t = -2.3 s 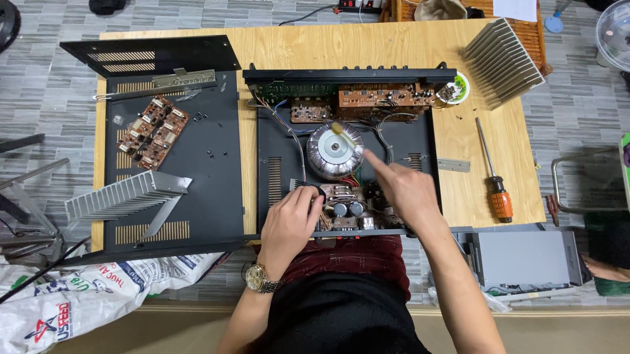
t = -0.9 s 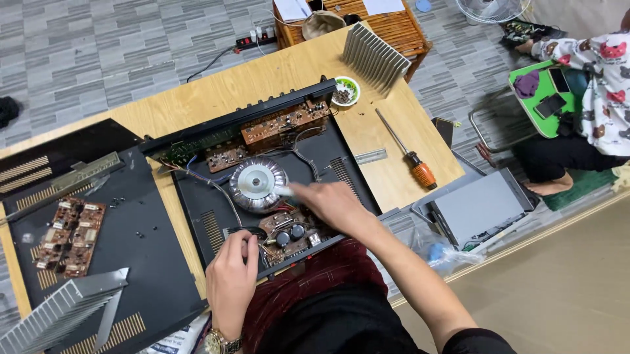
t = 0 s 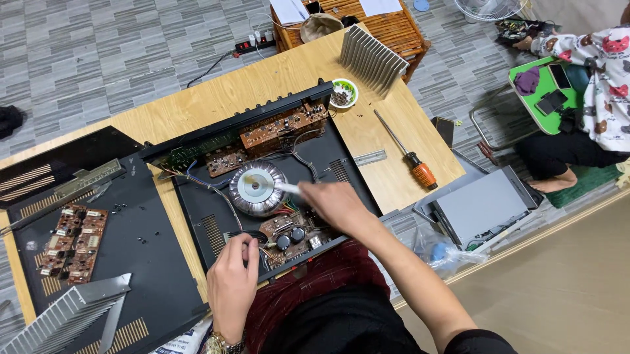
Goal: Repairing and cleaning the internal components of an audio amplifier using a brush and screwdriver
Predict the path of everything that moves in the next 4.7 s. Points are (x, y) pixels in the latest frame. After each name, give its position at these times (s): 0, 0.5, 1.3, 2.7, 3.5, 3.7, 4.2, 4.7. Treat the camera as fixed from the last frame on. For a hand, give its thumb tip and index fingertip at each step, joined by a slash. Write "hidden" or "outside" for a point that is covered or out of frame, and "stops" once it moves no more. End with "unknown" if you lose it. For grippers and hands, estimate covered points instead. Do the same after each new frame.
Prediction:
small white-handled brush: (285, 187) (282, 186) (290, 164) (312, 166) (306, 177) (305, 179) (302, 194) (301, 195)
black ribbon cable with grey connector: (252, 234) (250, 236) (247, 237) (233, 237) stops
left hand: (253, 245)/(251, 243) (253, 245)/(251, 244) (255, 244)/(253, 245) (252, 242)/(248, 245) (251, 241)/(249, 245) (251, 241)/(248, 245) (251, 241)/(248, 244) (229, 244)/(229, 236)
right hand: (299, 195)/(305, 196) (301, 197)/(305, 198) (311, 186)/(307, 171) (336, 181)/(334, 173) (330, 190)/(331, 188) (329, 192)/(327, 188) (327, 196)/(326, 193) (328, 195)/(328, 193)

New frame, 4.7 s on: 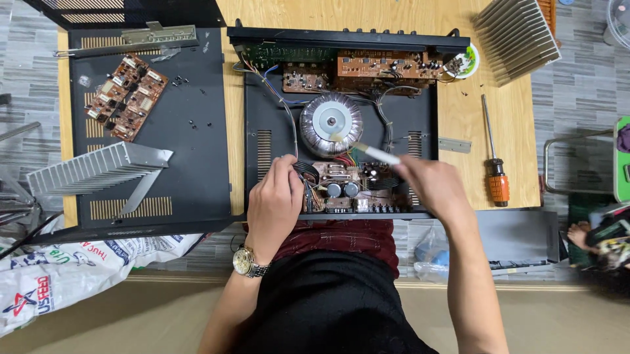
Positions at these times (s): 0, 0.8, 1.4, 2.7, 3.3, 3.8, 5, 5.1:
small white-handled brush: (372, 151) (367, 152) (357, 172) (352, 167) (347, 174) (351, 167) (328, 142) (323, 139)
left hand: (294, 171)/(297, 163) (288, 178)/(290, 151) (299, 176)/(307, 157) (306, 180)/(309, 161) (306, 181)/(310, 165) (313, 179)/(312, 159) stops
right hand: (403, 165)/(401, 163) (398, 164)/(393, 160) (390, 176)/(377, 171) (382, 176)/(372, 172) (379, 183)/(372, 170) (382, 177)/(377, 163) (327, 113)/(347, 122) (319, 111)/(338, 120)

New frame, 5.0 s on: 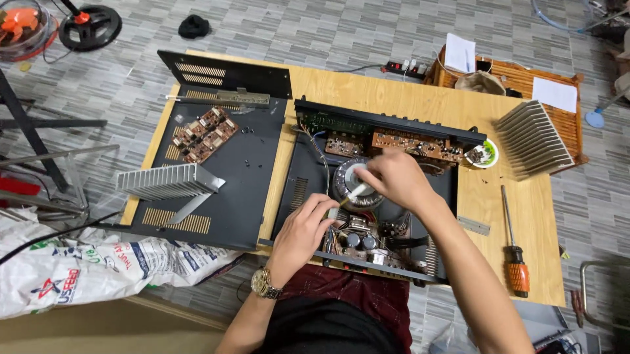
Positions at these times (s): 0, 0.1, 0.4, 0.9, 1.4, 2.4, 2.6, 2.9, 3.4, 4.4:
small white-handled brush: (352, 195) (349, 192) (365, 186) (360, 186) (359, 188) (349, 193) (357, 186) (349, 195) (352, 198) (355, 188)
right hand: (356, 170)/(372, 181) (350, 168)/(364, 179) (373, 161)/(389, 175) (367, 164)/(384, 174) (364, 168)/(379, 178) (352, 169)/(368, 182) (364, 164)/(380, 175) (351, 176)/(369, 183) (353, 175)/(369, 187) (360, 165)/(371, 179)

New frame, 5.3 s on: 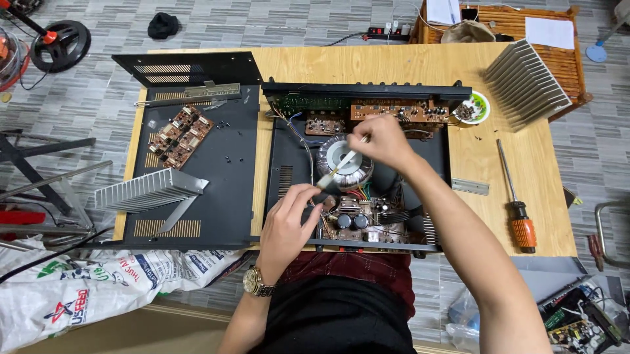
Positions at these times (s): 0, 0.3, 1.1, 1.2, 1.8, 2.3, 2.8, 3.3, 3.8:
small white-handled brush: (345, 161) (336, 168) (337, 163) (336, 163) (333, 165) (343, 161) (342, 164) (354, 180) (357, 203)
left hand: (320, 205)/(320, 193) (320, 205)/(319, 193) (313, 200)/(312, 186) (311, 199)/(311, 186) (311, 204)/(320, 189) (310, 204)/(315, 191) (314, 207)/(314, 190) (301, 213)/(308, 187) (297, 207)/(308, 186)
right hand: (346, 138)/(363, 149) (336, 144)/(349, 156) (345, 134)/(363, 147) (342, 136)/(362, 149) (334, 143)/(351, 150) (348, 136)/(361, 147) (347, 141)/(360, 149) (377, 188)/(383, 183) (378, 216)/(377, 212)

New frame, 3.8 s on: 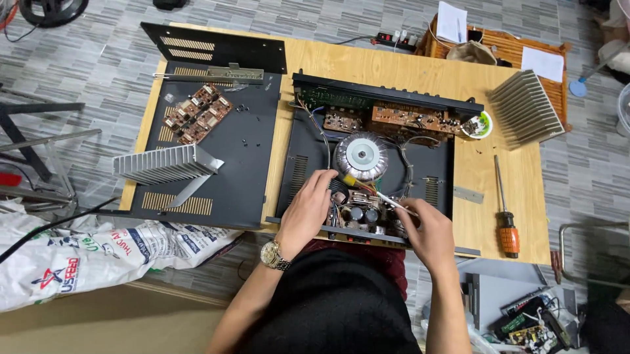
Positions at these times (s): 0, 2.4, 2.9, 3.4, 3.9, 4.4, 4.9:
small white-handled brush: (379, 195) (381, 182) (380, 181) (380, 181) (372, 190) (378, 188) (378, 186)
black ribbon cable with grey connector: (337, 184) (323, 180) (323, 180) (323, 180) (323, 180) (328, 184) (327, 188)

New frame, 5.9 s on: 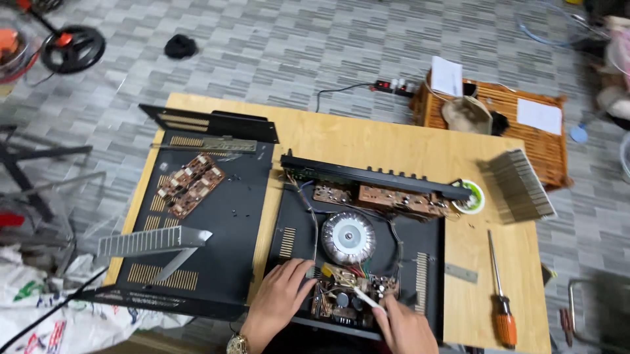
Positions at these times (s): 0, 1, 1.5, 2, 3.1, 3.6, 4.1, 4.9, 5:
small white-handled brush: (355, 291) (374, 269) (361, 278) (356, 281) (363, 274) (362, 275) (361, 277) (344, 288) (340, 291)
right hand: (376, 311)/(384, 310) (388, 297)/(398, 302) (376, 302)/(390, 307) (375, 305)/(389, 307) (380, 301)/(388, 304) (381, 304)/(388, 306) (380, 301)/(387, 304) (364, 306)/(364, 305) (364, 310)/(365, 308)

